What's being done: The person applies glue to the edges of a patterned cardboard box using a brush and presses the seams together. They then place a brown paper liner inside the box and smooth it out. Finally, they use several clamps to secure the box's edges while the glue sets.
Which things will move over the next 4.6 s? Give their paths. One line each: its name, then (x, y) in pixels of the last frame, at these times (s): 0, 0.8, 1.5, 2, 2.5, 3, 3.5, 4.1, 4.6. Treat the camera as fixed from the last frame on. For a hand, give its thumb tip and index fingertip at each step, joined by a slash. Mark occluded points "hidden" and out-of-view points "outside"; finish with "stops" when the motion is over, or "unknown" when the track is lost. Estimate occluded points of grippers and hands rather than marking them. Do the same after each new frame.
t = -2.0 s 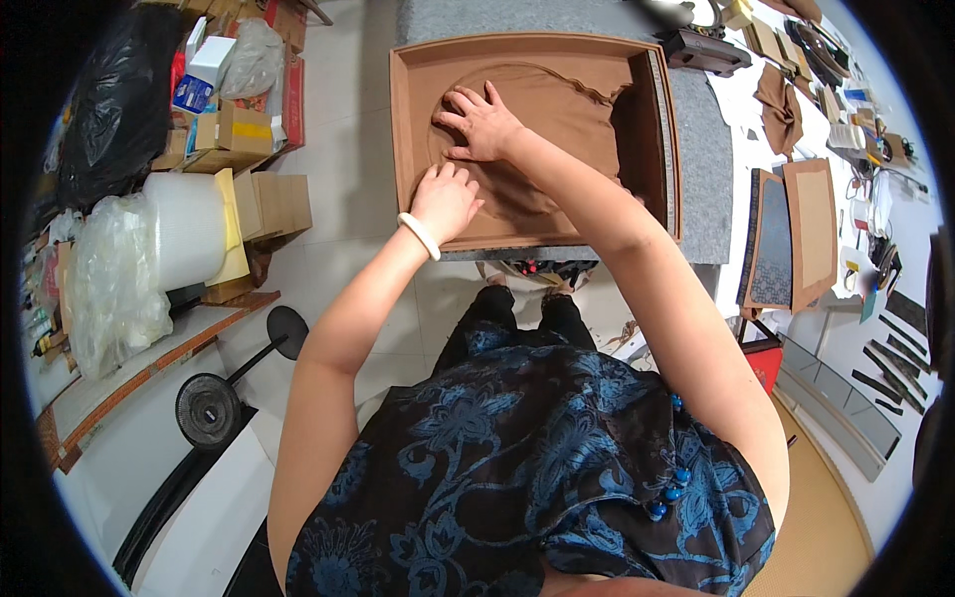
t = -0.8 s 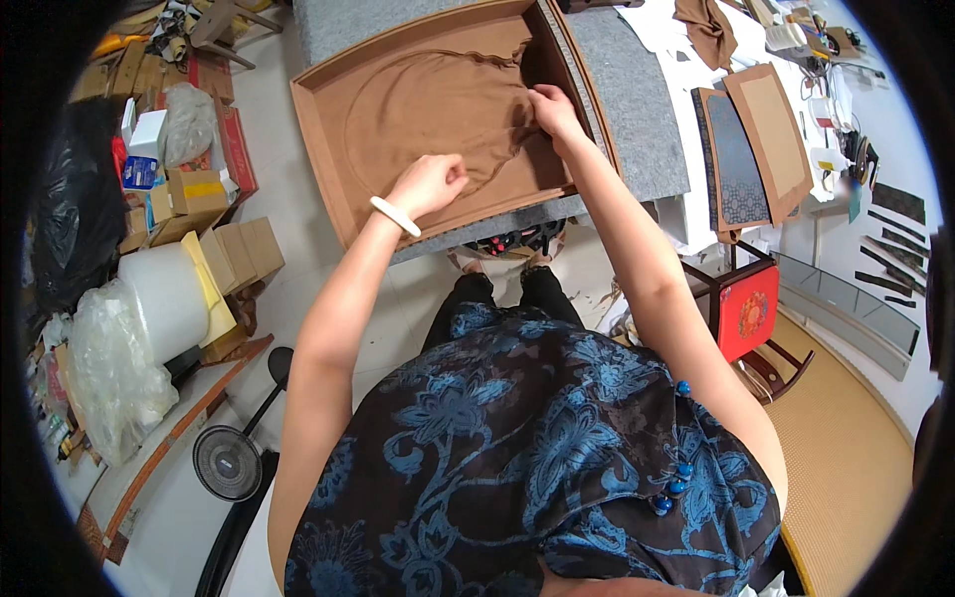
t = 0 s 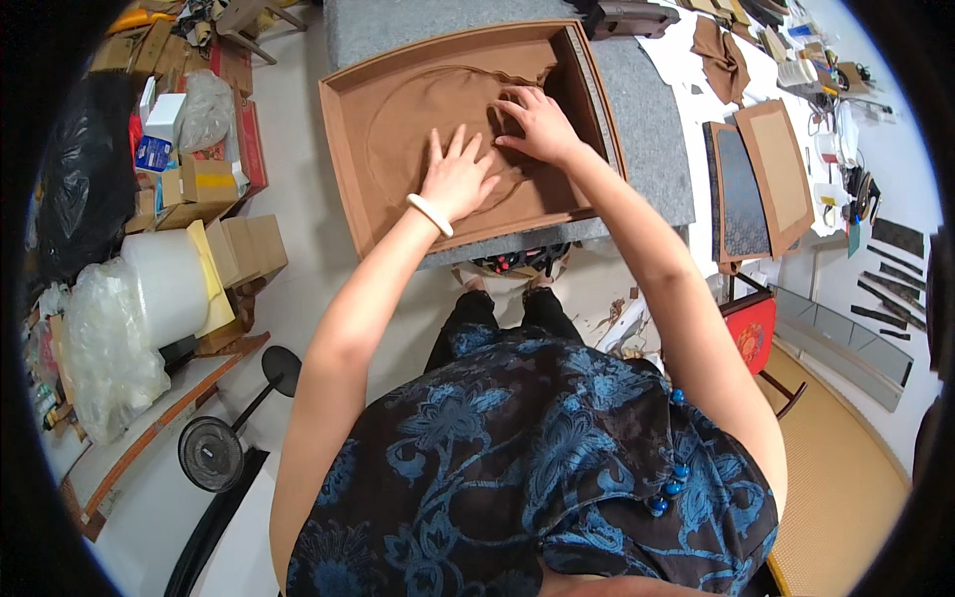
brown fabric-lined cardboard box: (470, 134) (470, 134) (470, 134) (464, 141) (498, 144) (495, 134) (495, 134) (495, 134) (487, 138)
left hand: (495, 194)/(498, 160) (450, 131)/(436, 101) (408, 152)/(391, 136) (467, 224)/(469, 224) (396, 151)/(397, 150) (456, 157)/(454, 139) (436, 106)/(435, 89) (447, 150)/(444, 144) (413, 193)/(392, 172)
right hand: (506, 146)/(493, 105) (457, 133)/(450, 98) (502, 84)/(490, 52) (504, 45)/(511, 30) (615, 139)/(632, 140) (560, 167)/(561, 154) (552, 121)/(549, 109) (584, 130)/(596, 110) (596, 190)/(609, 169)

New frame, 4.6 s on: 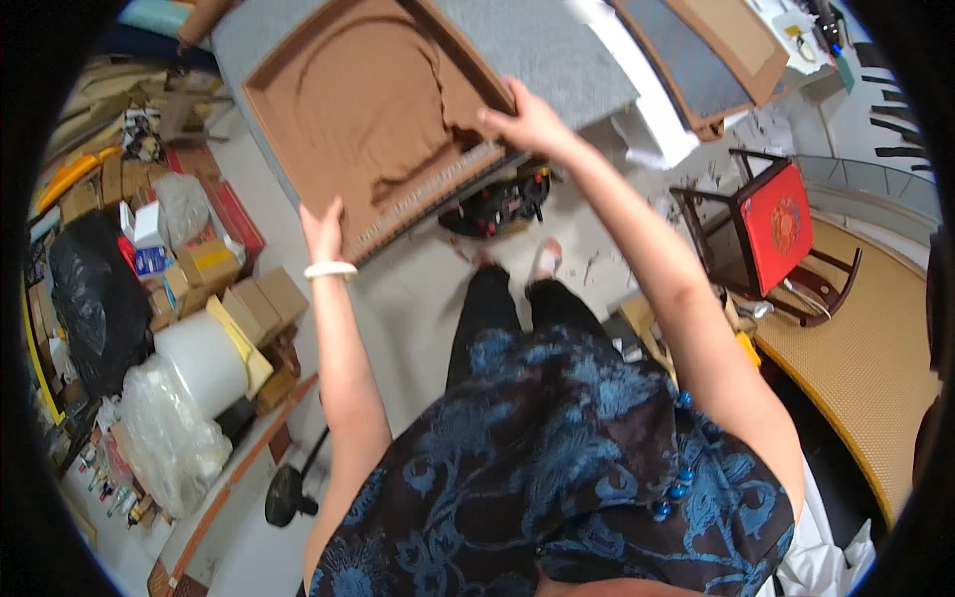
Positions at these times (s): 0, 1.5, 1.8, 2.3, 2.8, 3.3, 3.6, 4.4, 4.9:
brown fabric-lined cardboard box: (380, 116) (371, 91) (371, 82) (386, 108) stops
left hand: (331, 196)/(313, 187) (292, 183)/(304, 187) (294, 180)/(301, 184) (292, 198)/(293, 207) (296, 197)/(298, 208) (294, 188)/(301, 197) (297, 186)/(306, 200) (451, 359)/(457, 354) (508, 303)/(515, 298)
right hand: (491, 107)/(505, 82) (563, 83)/(561, 83) (592, 79)/(598, 76) outside outside outside (553, 6)/(551, 10) (548, 236)/(537, 222) (512, 208)/(502, 203)

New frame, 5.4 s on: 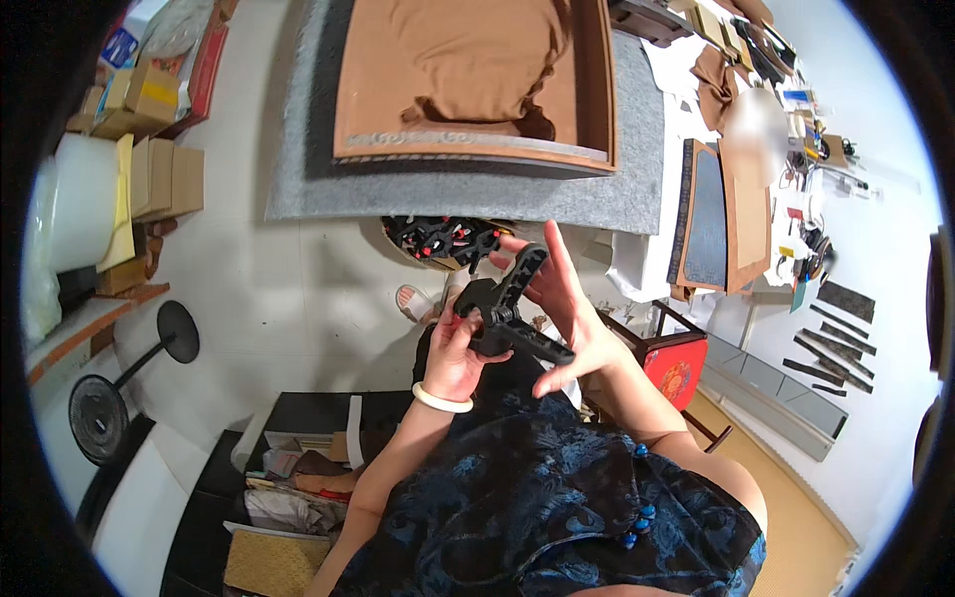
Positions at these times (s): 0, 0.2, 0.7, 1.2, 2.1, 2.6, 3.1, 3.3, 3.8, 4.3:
large black spring clamp: (504, 310) (551, 305) (603, 174) stops
large black spring clamp: hidden hidden hidden hidden (469, 263) (468, 341) (510, 274) (437, 151) (397, 137) (396, 151)
left hand: (469, 318)/(472, 289) (504, 289)/(507, 260) (500, 277)/(519, 271) (481, 296)/(500, 288) (407, 343)/(415, 340) (432, 307)/(445, 305) (432, 269)/(463, 260) (424, 273)/(454, 266) (370, 269)/(402, 264) (381, 298)/(403, 294)
right hand: (537, 395)/(551, 222) (588, 367)/(621, 222) (613, 208)/(654, 136) (699, 231)/(720, 156) (473, 263)/(482, 262) (500, 349)/(502, 308) (522, 343)/(607, 203) (439, 227)/(489, 84) (384, 186)/(412, 73) (509, 229)/(506, 229)

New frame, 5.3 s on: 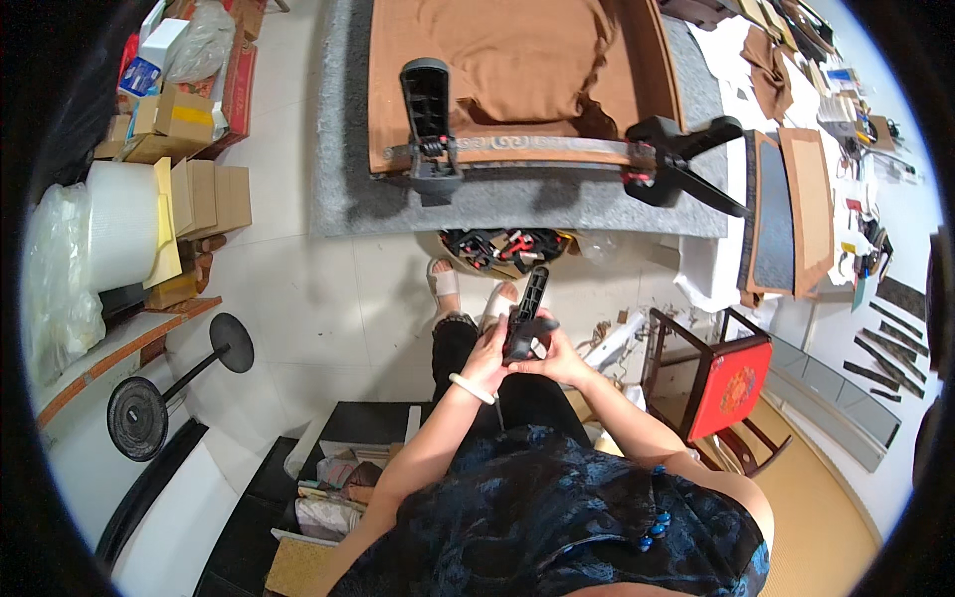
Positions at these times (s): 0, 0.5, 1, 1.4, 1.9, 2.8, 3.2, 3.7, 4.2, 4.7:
large black spring clamp: (527, 321) (599, 311) (582, 147) (561, 144) (577, 149) (577, 149) (577, 149) (577, 149) (574, 140) (334, 71)
left hand: (498, 315)/(516, 320) (533, 275)/(553, 251) (507, 270)/(528, 277) (507, 278)/(525, 281) (414, 273)/(422, 266) (387, 214)/(386, 218) (380, 223)/(383, 225) (346, 180)/(347, 159) (342, 209)/(339, 193) (333, 205)/(330, 185)
right hand: (514, 366)/(523, 306) (633, 415)/(676, 242) (611, 189)/(649, 102) (565, 188)/(613, 84) (829, 254)/(826, 194) (784, 194)/(741, 131) (812, 240)/(789, 187) (624, 245)/(632, 230) (609, 125)/(603, 76) (692, 165)/(678, 72)

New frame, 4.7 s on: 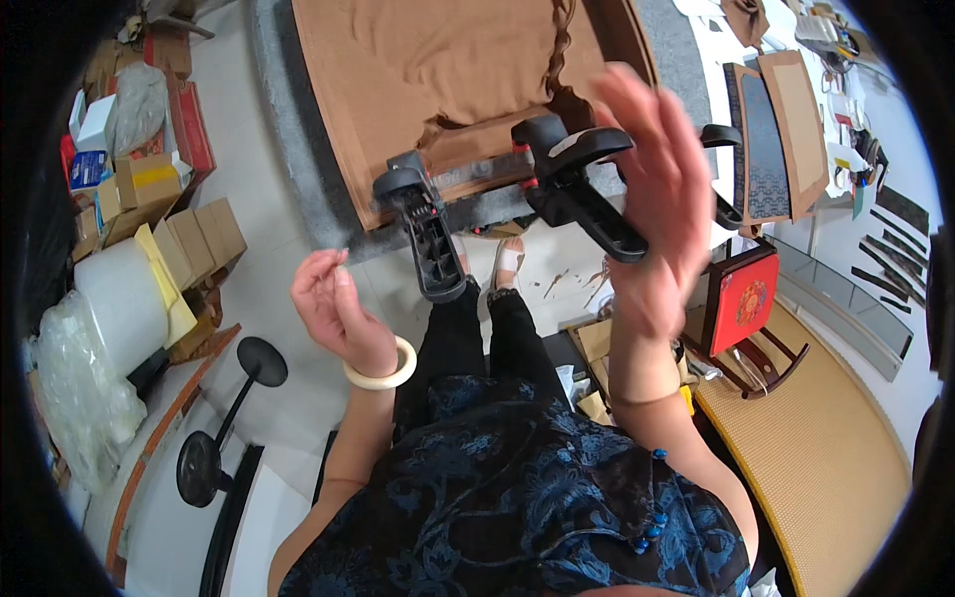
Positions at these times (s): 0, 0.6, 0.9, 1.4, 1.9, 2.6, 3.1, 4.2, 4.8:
brown fabric-lined cardboard box: (470, 75) (463, 41) (504, 92) (519, 103) stops
small black clamp with red tips: hidden hidden hidden hidden hidden (525, 190) (537, 195) (592, 270) (739, 275)
small black clamp with red tips: hidden hidden hidden hidden hidden hidden (511, 196) (525, 262) (551, 310)
left hand: (337, 275)/(327, 257) (325, 136)/(322, 113) (324, 96)/(332, 72) outside (483, 306)/(483, 292) (506, 223)/(502, 215) (505, 200)/(505, 195) (549, 253)/(555, 269) (594, 301)/(598, 306)
right hand: (678, 274)/(665, 111) (614, 69)/(628, 79) (609, 200)/(621, 213) (517, 298)/(515, 299) (520, 217)/(530, 192) (513, 198)/(523, 180) (531, 200)/(542, 195) (623, 263)/(600, 259) (815, 304)/(770, 299)

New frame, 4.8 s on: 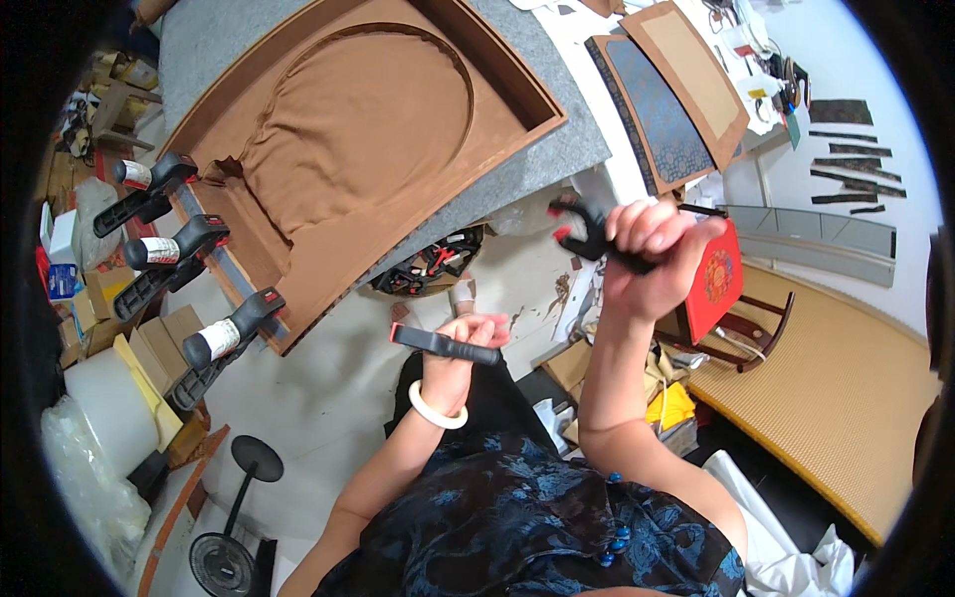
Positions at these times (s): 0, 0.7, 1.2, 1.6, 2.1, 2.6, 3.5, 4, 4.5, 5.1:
small black clamp with red tips: (594, 236) (564, 120) stops
small black clamp with red tips: (445, 343) (481, 330) (502, 268) (552, 188) (501, 174) stops
small black clamp with red tips: hidden hidden hidden hidden hidden hidden (450, 259) (464, 285) (470, 294) (438, 338)
small black clamp with white label: hidden hidden hidden hidden hidden hidden hidden (417, 282) (423, 307) (427, 321)
left hand: (486, 323)/(495, 328) (507, 291)/(523, 303) (549, 283)/(588, 256) (545, 312)/(573, 278) (509, 322)/(538, 292) (452, 327)/(470, 312) (418, 322)/(426, 321) (425, 284)/(403, 282) (435, 319)/(448, 320) (439, 355)/(454, 347)
right hand: (727, 232)/(658, 249) (625, 74)/(572, 90) (544, 386)/(510, 275) (697, 169)/(588, 103) (551, 141)/(496, 102) (568, 208)/(555, 207) (441, 266)/(457, 270) (459, 272)/(460, 276) (468, 319)/(468, 308) (503, 294)/(470, 318)

